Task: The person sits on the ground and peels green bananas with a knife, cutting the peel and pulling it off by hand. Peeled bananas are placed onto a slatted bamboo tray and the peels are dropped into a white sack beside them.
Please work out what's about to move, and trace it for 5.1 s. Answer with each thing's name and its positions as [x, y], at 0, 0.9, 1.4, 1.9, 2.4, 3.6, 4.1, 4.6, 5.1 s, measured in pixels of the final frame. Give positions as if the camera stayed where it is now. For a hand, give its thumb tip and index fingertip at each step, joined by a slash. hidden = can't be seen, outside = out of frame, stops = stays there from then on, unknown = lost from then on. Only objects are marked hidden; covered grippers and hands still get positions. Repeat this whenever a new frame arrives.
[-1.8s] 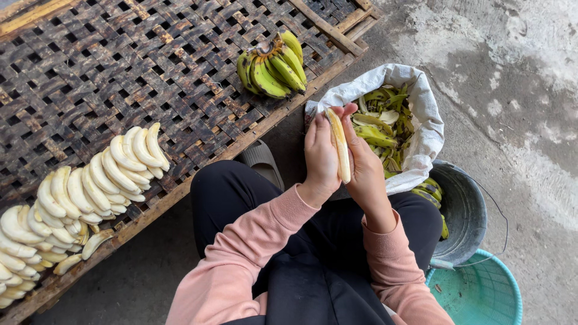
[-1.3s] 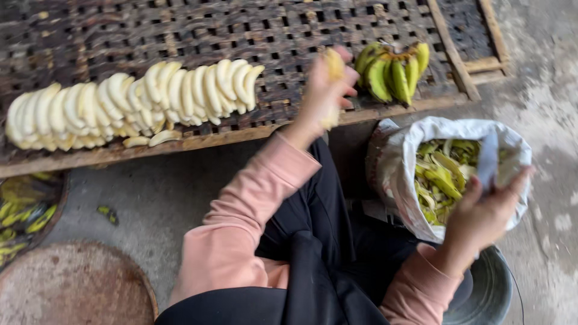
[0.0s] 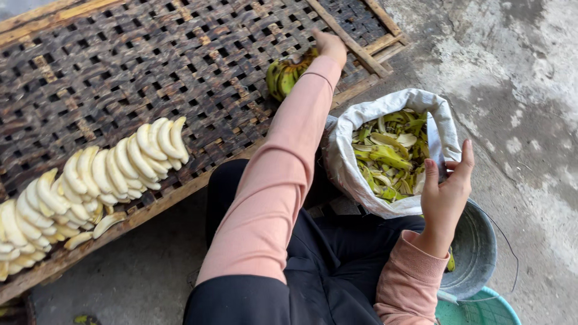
kitchen knife: [435, 151] [404, 152] [385, 152] [398, 155] [405, 161] hidden [351, 173] [336, 168] [348, 147]
banana: hidden [382, 134] [374, 135] [374, 138] [343, 109] [340, 133] [334, 128] [335, 128] [354, 153]
left hand: [339, 69]/[328, 42] [379, 118]/[396, 134] [374, 140]/[381, 123] [377, 145]/[387, 133] [332, 100]/[340, 86] [333, 103]/[351, 105] [318, 98]/[336, 96] [318, 96]/[336, 96] [338, 117]/[353, 124]
right hand: [429, 160]/[470, 142] [413, 158]/[437, 133] [384, 165]/[406, 135] [412, 153]/[390, 152] [418, 147]/[414, 142] [414, 152]/[425, 131] [357, 183]/[362, 145] [346, 182]/[347, 151] [358, 169]/[361, 138]

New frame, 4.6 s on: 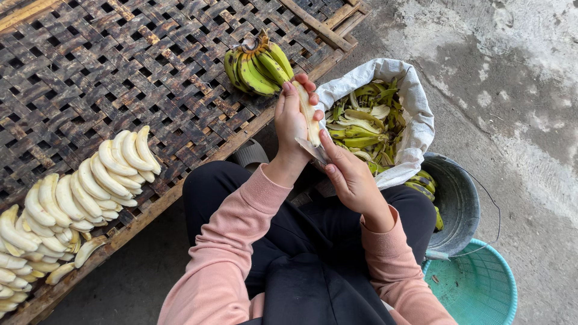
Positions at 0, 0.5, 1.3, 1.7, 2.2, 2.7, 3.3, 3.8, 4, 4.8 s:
kitchen knife: [315, 153] [324, 129] [380, 100] [416, 97] [401, 116] [398, 123] [368, 114] [379, 119] [377, 125] [380, 119]
banana: [307, 113] [329, 136] [270, 107] hidden hidden hidden hidden hidden hidden hidden
banana: hidden hidden hidden hidden hidden [282, 23] [348, 107] [358, 116] [352, 114] [335, 109]
left hand: [285, 82]/[304, 79] [309, 100]/[324, 105] [276, 87]/[278, 83] [49, 176]/[6, 178] [302, 47]/[307, 42] [286, 32]/[281, 26] [344, 113]/[353, 92] [349, 119]/[360, 107] [351, 114]/[354, 96] [338, 109]/[338, 91]
right hand: [327, 165]/[323, 134] [337, 150]/[335, 118] [380, 121]/[413, 88] [416, 122]/[450, 94] [398, 131]/[435, 103] [393, 137]/[425, 108] [365, 135]/[380, 105] [381, 124]/[371, 117] [393, 117]/[372, 118] [360, 128]/[362, 122]

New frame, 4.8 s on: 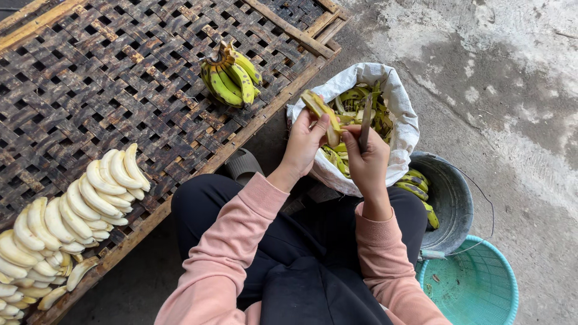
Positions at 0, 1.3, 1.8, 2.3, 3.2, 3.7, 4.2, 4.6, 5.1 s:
kitchen knife: [366, 123] [394, 122] [313, 155] [305, 165] [309, 138] [333, 138] [410, 103] [400, 106] [400, 120]
banana: [322, 116] [335, 142] [290, 118] [296, 122] [317, 146] [314, 136] [34, 184] hidden hidden
left hand: [324, 115]/[324, 97] [342, 134]/[346, 118] [273, 100]/[276, 85] [273, 97]/[288, 91] [297, 118]/[314, 117] [330, 120]/[330, 105] [2, 176]/[2, 182] [145, 105]/[139, 88] [256, 61]/[257, 55]
right hand: [347, 133]/[348, 127] [380, 116]/[377, 116] [331, 157]/[333, 124] [316, 177]/[313, 143] [324, 159]/[320, 126] [333, 146]/[346, 110] [407, 125]/[436, 96] [396, 126]/[430, 96] [392, 132]/[428, 105]

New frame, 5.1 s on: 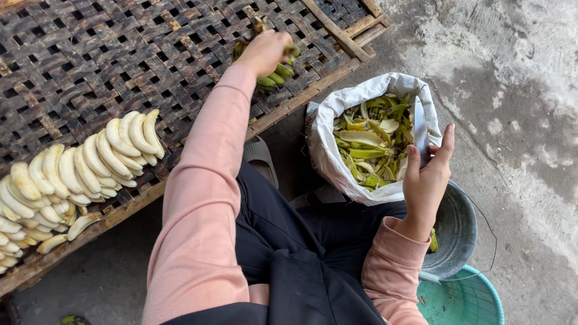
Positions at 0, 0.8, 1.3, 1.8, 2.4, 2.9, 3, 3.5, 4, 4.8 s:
kitchen knife: [421, 137] [375, 131] [381, 142] [396, 130] [419, 143] [403, 134] [406, 140] [395, 129] [425, 144] [427, 129]
bunch of green bananas: [268, 67] [250, 48] stops
banana: hidden [344, 109] [366, 131] [344, 104] [334, 99] [350, 121] [333, 99] [355, 130] [319, 92] [342, 117]
left hand: [288, 51]/[290, 46] [354, 124]/[366, 111] [363, 145]/[373, 131] [347, 122]/[349, 114] [329, 101]/[331, 77] [351, 121]/[354, 107] [327, 98]/[328, 83] [357, 139]/[369, 120] [299, 84]/[303, 76] [341, 114]/[343, 101]
right hand: [411, 147]/[453, 127] [372, 150]/[386, 123] [394, 132]/[372, 131] [388, 137]/[402, 117] [403, 129]/[409, 124] [381, 129]/[378, 130] [389, 130]/[385, 130] [368, 131]/[373, 124] [406, 132]/[411, 124] [392, 134]/[412, 118]

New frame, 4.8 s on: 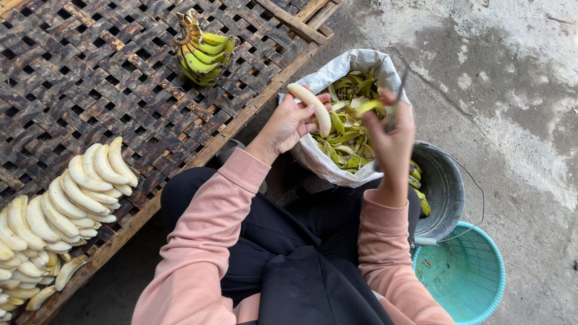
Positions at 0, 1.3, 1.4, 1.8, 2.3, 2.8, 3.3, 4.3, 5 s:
kitchen knife: [397, 101] [347, 121] [347, 121] [377, 113] [332, 127] [323, 131] [343, 126] [378, 118] [372, 122]
banana: [313, 105] [327, 103] [328, 105] [329, 114] [322, 102] [323, 97] [327, 107] [320, 105] [301, 110]
left hand: [311, 102]/[310, 88] [329, 114]/[330, 91] [330, 115]/[332, 93] [327, 115]/[330, 94] [317, 105]/[326, 91] [316, 102]/[326, 86] [319, 109]/[330, 93] [322, 113]/[317, 95] [302, 85]/[301, 69]
right hand: [364, 112]/[381, 93] [325, 130]/[330, 129] [324, 129]/[329, 130] [357, 113]/[358, 113] [339, 134]/[346, 100] [330, 144]/[328, 114] [354, 123]/[348, 99] [387, 110]/[378, 101] [385, 111]/[382, 91]

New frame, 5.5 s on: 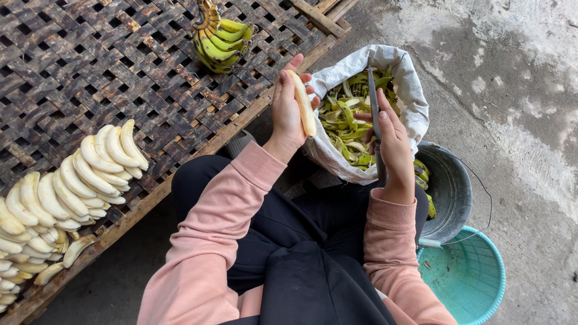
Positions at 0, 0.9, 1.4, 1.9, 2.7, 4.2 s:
kitchen knife: [375, 117] [350, 113] [327, 151] [312, 146] [310, 130] [408, 98]
banana: [303, 103] [306, 106] [295, 105] [298, 103] [316, 128] hidden
left hand: [283, 72]/[299, 57] [289, 76]/[303, 63] [273, 77]/[287, 68] [277, 75]/[293, 68] [293, 89]/[310, 92] [172, 95]/[148, 67]
right hand: [383, 112]/[381, 90] [361, 131]/[366, 105] [342, 150]/[348, 111] [323, 154]/[316, 129] [328, 145]/[325, 119] [403, 120]/[408, 120]

